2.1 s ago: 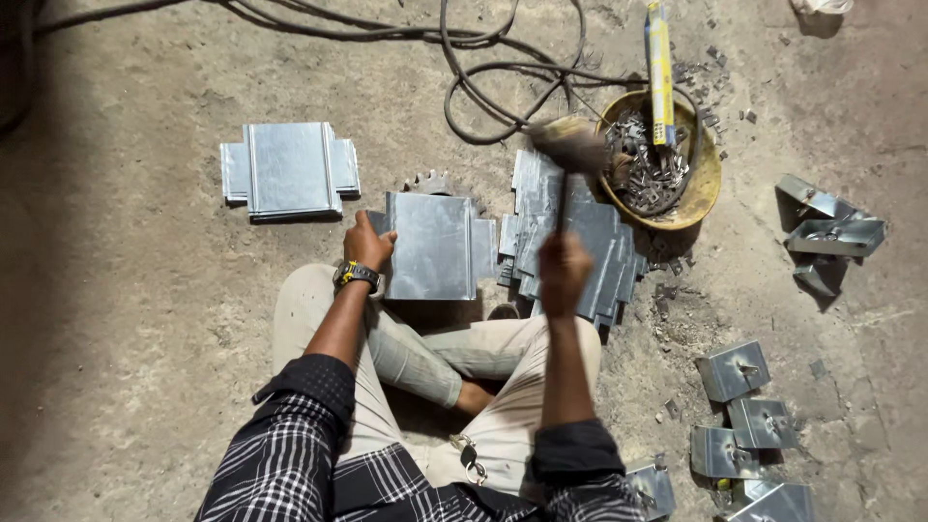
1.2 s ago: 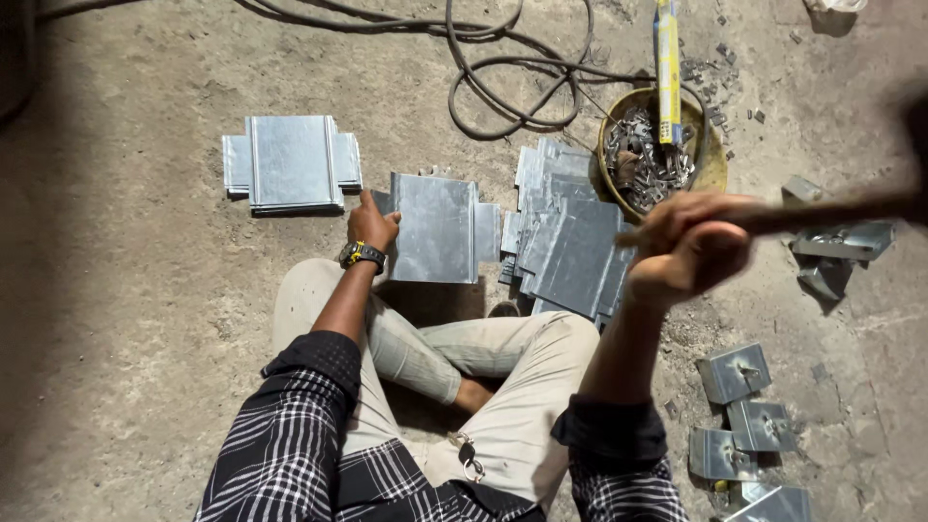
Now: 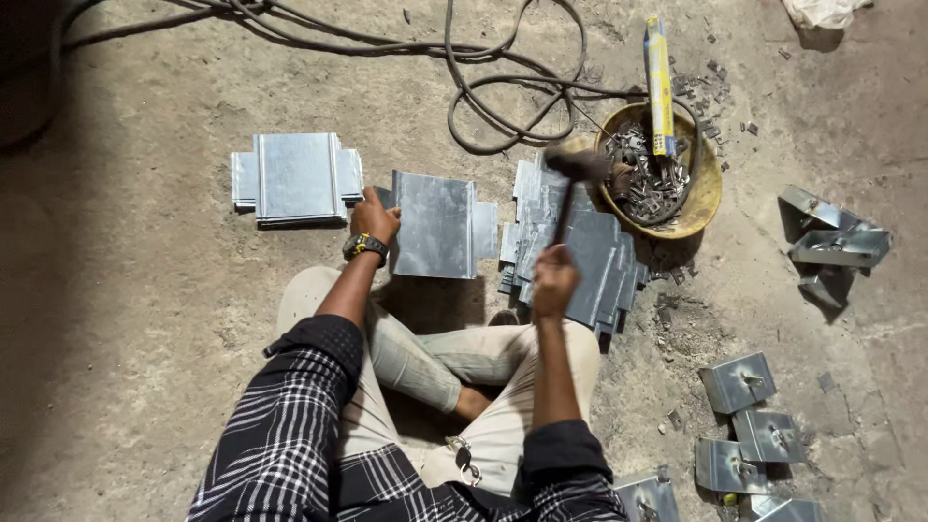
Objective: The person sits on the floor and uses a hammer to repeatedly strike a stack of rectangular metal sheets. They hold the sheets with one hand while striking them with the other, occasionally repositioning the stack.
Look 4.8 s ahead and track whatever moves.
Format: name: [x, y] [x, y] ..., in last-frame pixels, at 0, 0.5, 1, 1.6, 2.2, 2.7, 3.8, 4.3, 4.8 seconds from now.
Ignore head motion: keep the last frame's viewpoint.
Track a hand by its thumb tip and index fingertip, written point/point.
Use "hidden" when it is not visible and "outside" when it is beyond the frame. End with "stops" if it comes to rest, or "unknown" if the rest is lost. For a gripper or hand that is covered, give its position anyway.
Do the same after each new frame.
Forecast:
wooden-handled hammer: [568, 196] [495, 230] [822, 271] [730, 185] [537, 210] [486, 243] [728, 196] [523, 213] [501, 251]
tabbed metal sheet: [434, 226] [435, 216] [432, 216] [434, 208] [435, 206] [435, 202] [434, 190] stops
left hand: [397, 211]/[370, 199] [398, 203]/[370, 191] [395, 201]/[368, 190] [395, 196]/[370, 187] [396, 190]/[373, 180] [396, 188]/[373, 179] [395, 177]/[373, 170] stops
right hand: [551, 249]/[539, 255] [505, 246]/[506, 249] [657, 250]/[637, 240] [628, 251]/[606, 248] [523, 272]/[519, 271] [496, 264]/[497, 268] [625, 266]/[599, 265] [526, 270]/[517, 285] [513, 282]/[509, 274]

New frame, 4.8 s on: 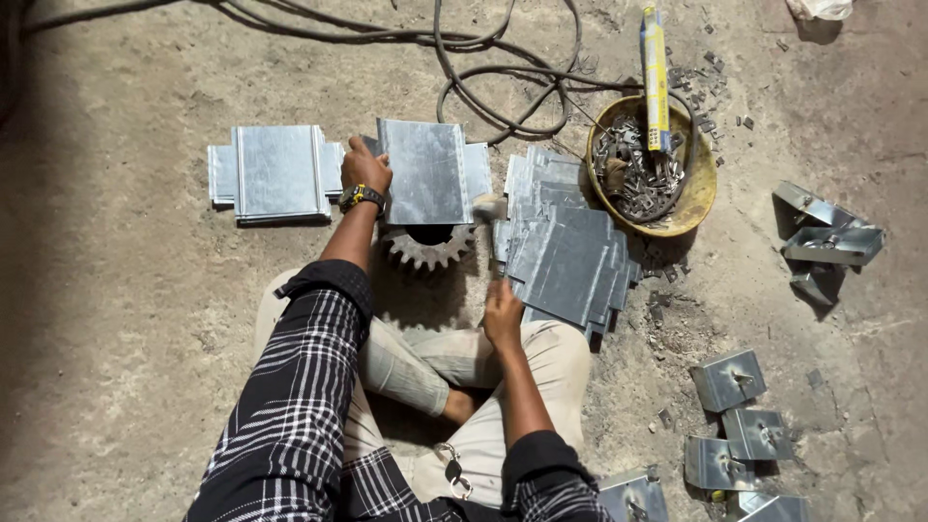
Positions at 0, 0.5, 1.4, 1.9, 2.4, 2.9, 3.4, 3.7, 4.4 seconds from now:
wooden-handled hammer: [494, 239] [502, 229] [504, 236] [509, 224] [536, 208] [552, 189] [519, 201] [480, 217] [502, 199]
tabbed metal sheet: [423, 173] [422, 174] [426, 183] [425, 190] [424, 194] [423, 194] [424, 201] [422, 199] [418, 211]
left hand: [383, 155]/[358, 148] [381, 159]/[356, 147] [384, 164]/[360, 154] [385, 169]/[360, 157] [384, 172]/[359, 161] [383, 175]/[358, 161] [384, 179]/[360, 166] [384, 178]/[359, 166] [381, 188]/[356, 173]
right hand: [506, 271]/[502, 262] [508, 274]/[502, 278] [509, 279]/[506, 275] [511, 271]/[501, 276] [532, 262]/[517, 268] [540, 253]/[528, 248] [521, 254]/[512, 268] [500, 248]/[494, 261] [515, 253]/[510, 265]

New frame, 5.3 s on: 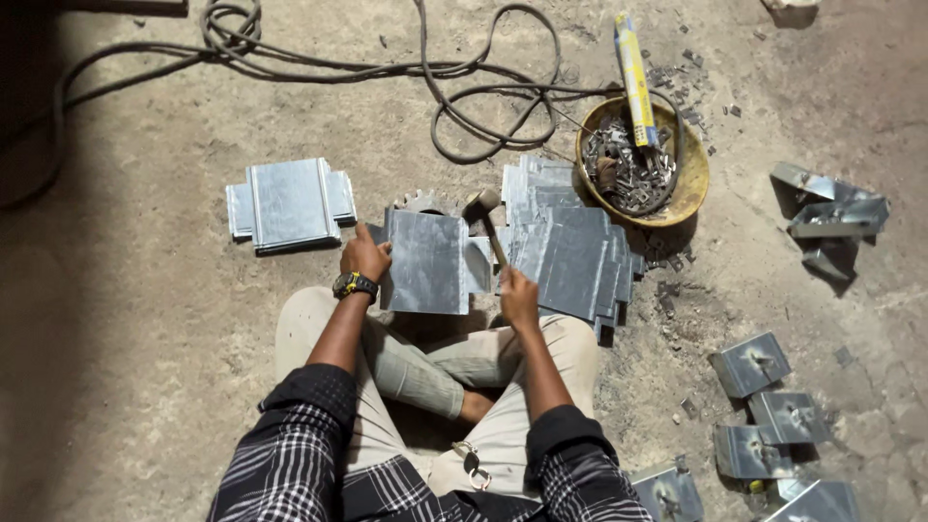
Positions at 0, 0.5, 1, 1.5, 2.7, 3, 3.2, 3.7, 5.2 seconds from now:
wooden-handled hammer: [490, 233] [484, 240] [487, 230] [491, 228] [511, 240] [495, 237] [507, 240] [483, 245] [475, 257]
tabbed metal sheet: [426, 262] [425, 264] [423, 263] [423, 260] [424, 255] [423, 254] [425, 254] [424, 250] [417, 224]
left hand: [387, 248]/[362, 236] [386, 246]/[362, 238] [385, 247]/[362, 238] [384, 244]/[360, 235] [385, 235]/[363, 227] [385, 236]/[362, 228] [385, 234]/[362, 226] [384, 231]/[362, 224] [379, 209]/[355, 201]
right hand: [502, 263]/[503, 274] [499, 262]/[500, 271] [502, 257]/[501, 272] [505, 259]/[507, 277] [512, 269]/[511, 275] [514, 272]/[514, 285] [514, 271]/[513, 284] [505, 272]/[503, 282] [500, 285]/[499, 296]

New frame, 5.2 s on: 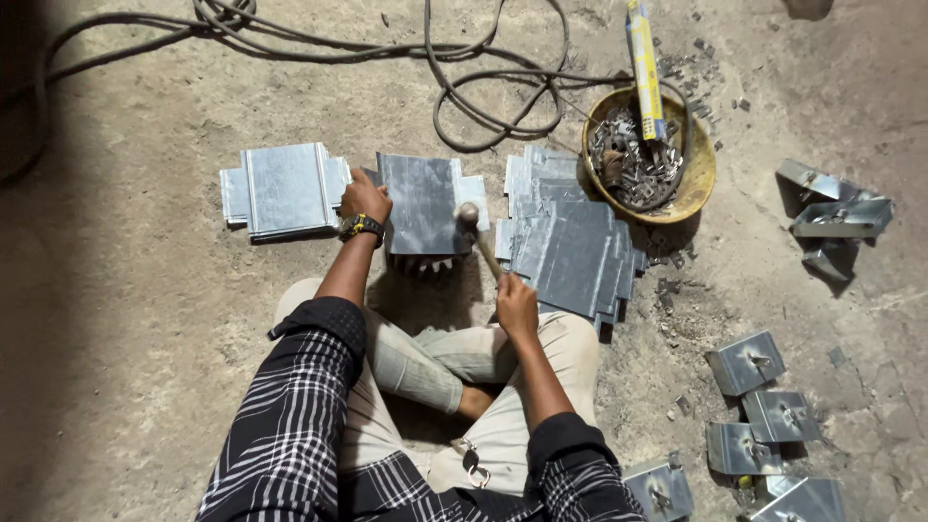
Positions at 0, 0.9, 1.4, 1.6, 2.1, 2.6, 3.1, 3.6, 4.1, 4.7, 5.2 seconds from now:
wooden-handled hammer: [481, 241] [538, 198] [505, 207] [489, 228] [501, 226] [529, 246] [531, 259] [533, 273] [476, 333] [546, 354] [546, 354]
tabbed metal sheet: [422, 204] [412, 207] [413, 208] [415, 206] [415, 213] [443, 242] [496, 205] [464, 249] [463, 240] [513, 238] [513, 238]
left hand: [384, 188]/[358, 180] [373, 185]/[352, 176] [371, 183]/[348, 173] [371, 181]/[347, 169] [370, 177]/[345, 166] [376, 218]/[363, 216] [374, 213]/[377, 187] [383, 255]/[409, 229] [410, 245]/[372, 211] [286, 233]/[243, 214] [158, 268]/[109, 258]
right hand: [507, 270]/[505, 280] [534, 255]/[527, 256] [512, 258]/[509, 254] [501, 259]/[503, 260] [508, 269]/[509, 270] [528, 276]/[528, 284] [529, 283]/[528, 291] [521, 284]/[515, 297] [455, 324]/[465, 344] [650, 305]/[688, 252] [589, 286]/[616, 249]

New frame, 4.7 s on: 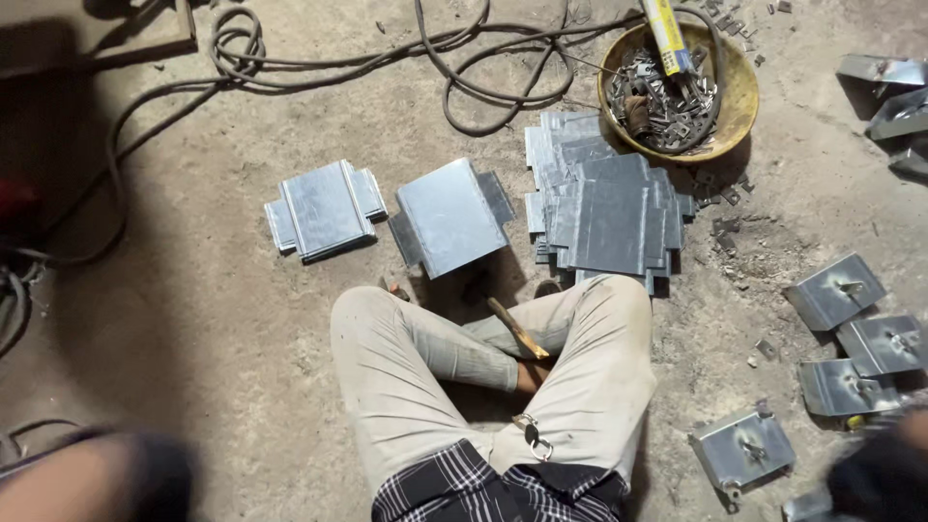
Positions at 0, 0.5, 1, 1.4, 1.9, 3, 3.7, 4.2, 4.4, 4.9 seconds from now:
wooden-handled hammer: [505, 316] [505, 316] [505, 316] [505, 316] [505, 316] [562, 177] [525, 165] [487, 199] [524, 167] [497, 187]
tabbed metal sheet: [451, 218] [451, 218] [451, 218] [451, 218] [451, 218] [455, 256] [458, 263] [454, 261] [456, 254] [452, 249]
left hand: [314, 277]/[277, 267] [211, 323]/[176, 320] [96, 350]/[62, 347] [78, 373]/[52, 365] [235, 252]/[227, 235] [425, 259]/[405, 247] [427, 263]/[400, 256] [424, 261]/[412, 264] [425, 258]/[413, 265] [421, 252]/[411, 260]
right hand: [638, 277]/[667, 218] [585, 272]/[608, 231] [542, 260]/[566, 226] [538, 269]/[564, 241] [528, 298]/[553, 284] [565, 262]/[562, 251] [551, 230]/[559, 207] [514, 240]/[521, 223] [537, 231]/[547, 207] [523, 239]/[531, 212]

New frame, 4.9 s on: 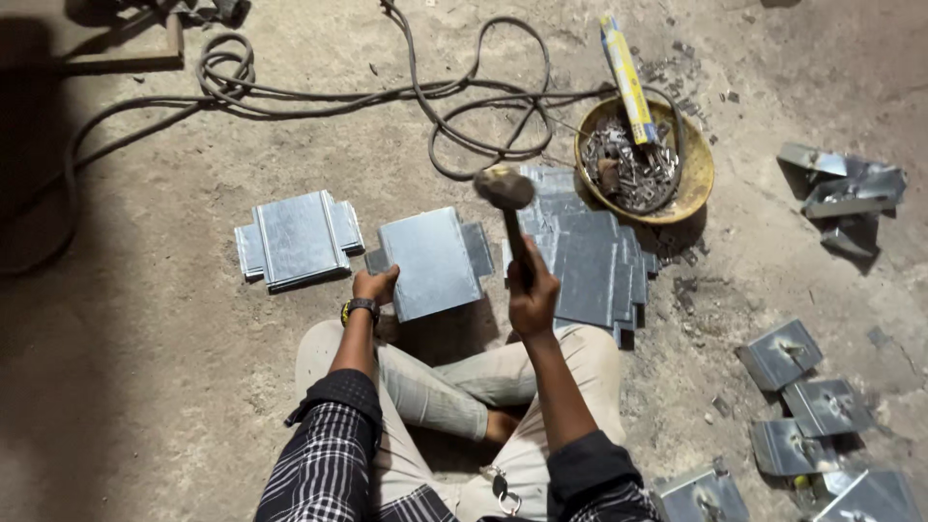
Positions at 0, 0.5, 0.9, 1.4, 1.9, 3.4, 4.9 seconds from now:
wooden-handled hammer: [512, 222] [515, 227] [483, 258] [481, 262] [485, 260] [489, 272] [500, 255]
tabbed metal sheet: [431, 262] [430, 256] [430, 255] [429, 251] [426, 248] [425, 241] [437, 285]
left hand: [398, 262]/[386, 270] [400, 262]/[382, 274] [400, 258]/[387, 261] [400, 256]/[380, 265] [393, 249]/[372, 255] [394, 245]/[371, 250] [400, 286]/[389, 289]
right hand: [512, 263]/[522, 236] [523, 277]/[530, 256] [500, 277]/[502, 262] [496, 274]/[501, 259] [500, 289]/[504, 269] [509, 302]/[511, 287] [514, 294]/[511, 272]

